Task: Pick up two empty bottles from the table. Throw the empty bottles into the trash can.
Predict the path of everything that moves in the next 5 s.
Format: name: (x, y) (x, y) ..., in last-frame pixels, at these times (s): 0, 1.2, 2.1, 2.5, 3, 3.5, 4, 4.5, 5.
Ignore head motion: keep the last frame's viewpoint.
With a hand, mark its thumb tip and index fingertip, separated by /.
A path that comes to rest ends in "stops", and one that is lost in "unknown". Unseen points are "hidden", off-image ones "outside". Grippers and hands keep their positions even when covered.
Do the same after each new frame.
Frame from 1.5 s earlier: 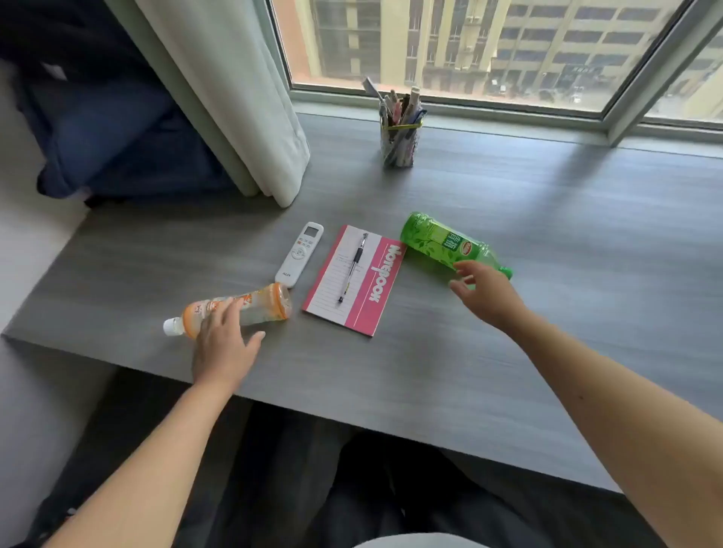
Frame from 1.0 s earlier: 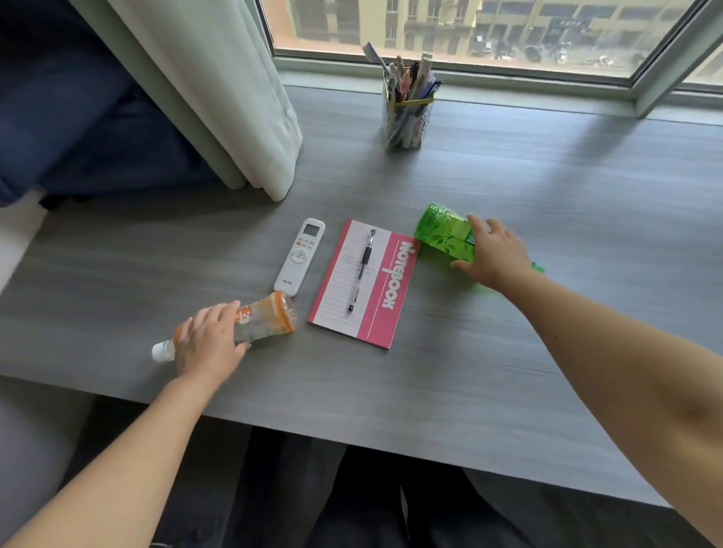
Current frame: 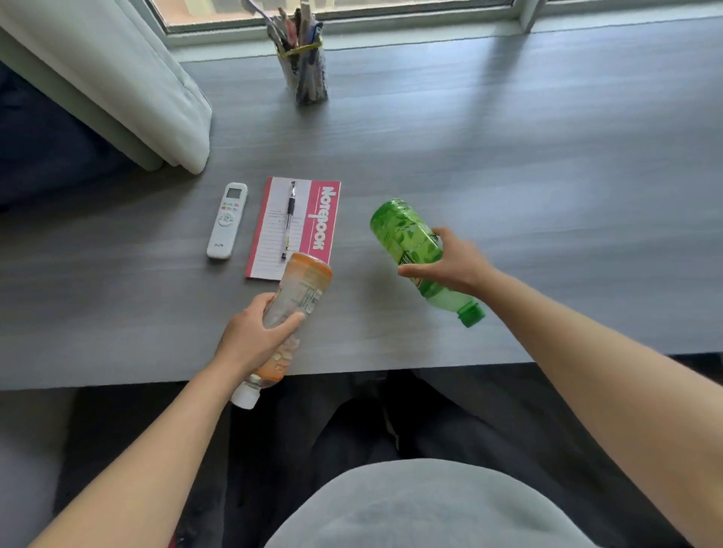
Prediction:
orange-label bottle with white cap: (285, 323) (507, 449) outside outside outside outside outside outside outside
green bottle with green cap: (423, 260) outside outside outside outside outside outside outside outside
left hand: (300, 312)/(284, 299) (539, 473)/(506, 436) outside outside outside outside outside outside outside
right hand: (396, 269)/(425, 238) outside outside outside outside outside outside outside outside

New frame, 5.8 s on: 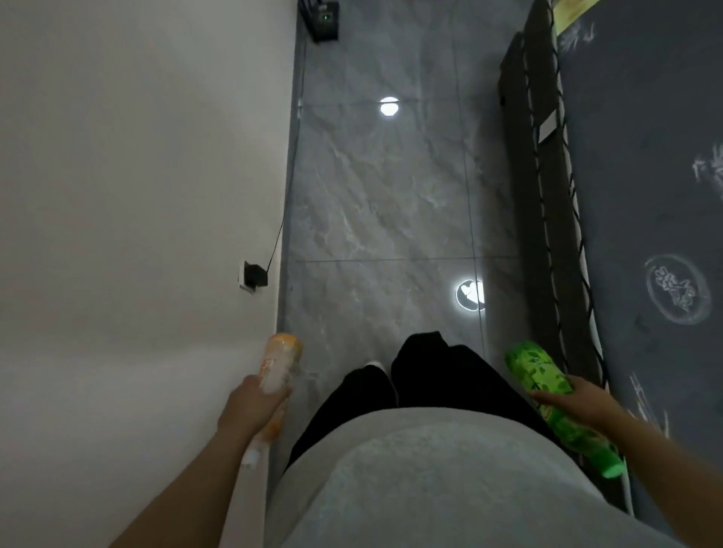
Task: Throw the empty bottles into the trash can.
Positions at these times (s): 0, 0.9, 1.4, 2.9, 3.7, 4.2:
orange-label bottle with white cap: (272, 392) (308, 151) (359, 2) outside outside outside
green bottle with green cap: (560, 406) (537, 113) (565, 12) outside outside outside
left hand: (289, 384)/(264, 386) (329, 113)/(309, 130) outside outside outside outside
right hand: (529, 398)/(552, 394) (514, 96)/(535, 111) outside/(557, 18) outside outside outside

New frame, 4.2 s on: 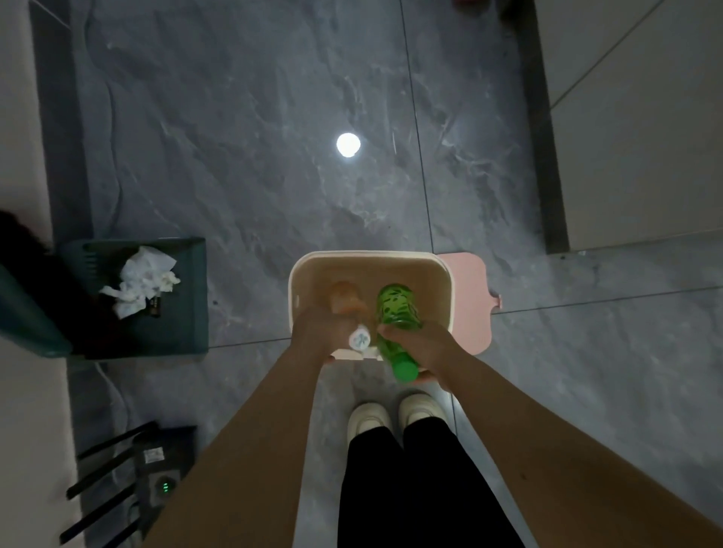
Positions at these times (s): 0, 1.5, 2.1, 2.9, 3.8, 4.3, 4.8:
orange-label bottle with white cap: (350, 313) (325, 294) (325, 294) (325, 294) hidden hidden hidden
green bottle with green cap: (399, 327) (385, 336) (385, 336) hidden hidden hidden hidden

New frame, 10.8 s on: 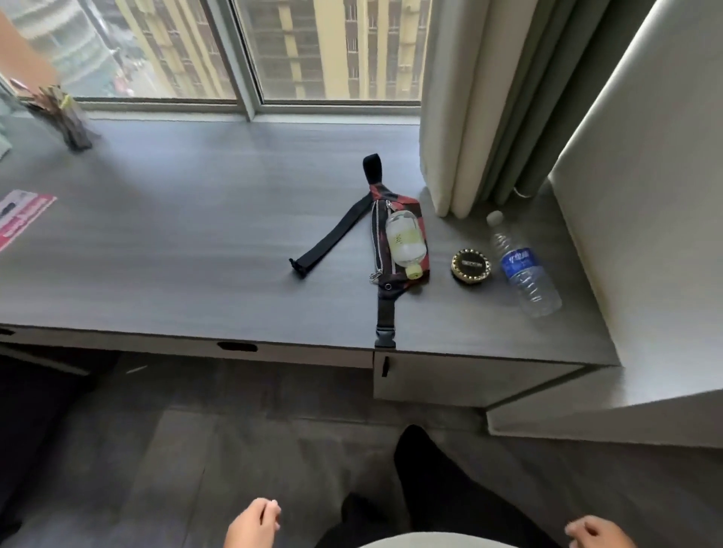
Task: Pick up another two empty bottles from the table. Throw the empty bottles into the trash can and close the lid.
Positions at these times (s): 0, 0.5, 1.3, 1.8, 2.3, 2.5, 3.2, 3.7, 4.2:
small bottle with pale yellow label and cap: (406, 241) (406, 241) (407, 238) (407, 241) (402, 269) (408, 292) (393, 426) (453, 506) (520, 488)
clear water bottle with blue label: (523, 268) (523, 268) (522, 262) (520, 264) (522, 270) (532, 290) (553, 539) outside outside
left hand: (272, 509)/(278, 525) (360, 342)/(365, 356) (424, 238)/(384, 232) (423, 243)/(399, 244) (418, 270)/(400, 268) (423, 295)/(408, 289) (401, 449)/(393, 403) (460, 547)/(450, 481) (521, 524)/(516, 464)
right hand: (575, 546)/outside (529, 349)/(527, 355) (514, 264)/(541, 251) (497, 271)/(537, 252) (506, 271)/(529, 268) (510, 283)/(534, 281) (527, 520)/(551, 523) outside outside

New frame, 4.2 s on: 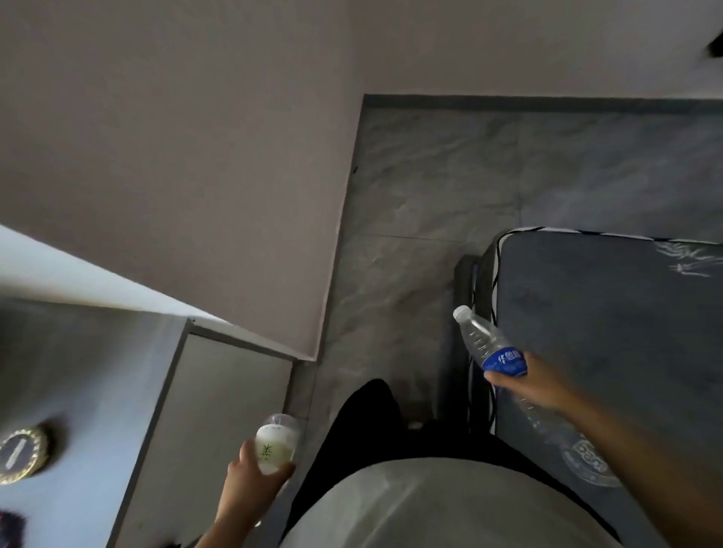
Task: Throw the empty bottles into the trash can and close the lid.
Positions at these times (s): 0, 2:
small bottle with pale yellow label and cap: (273, 450) (481, 1)
clear water bottle with blue label: (508, 367) (645, 81)
left hand: (293, 466)/(258, 442) (487, 9)/(479, 9)
right hand: (482, 378)/(497, 372) (631, 70)/(642, 100)

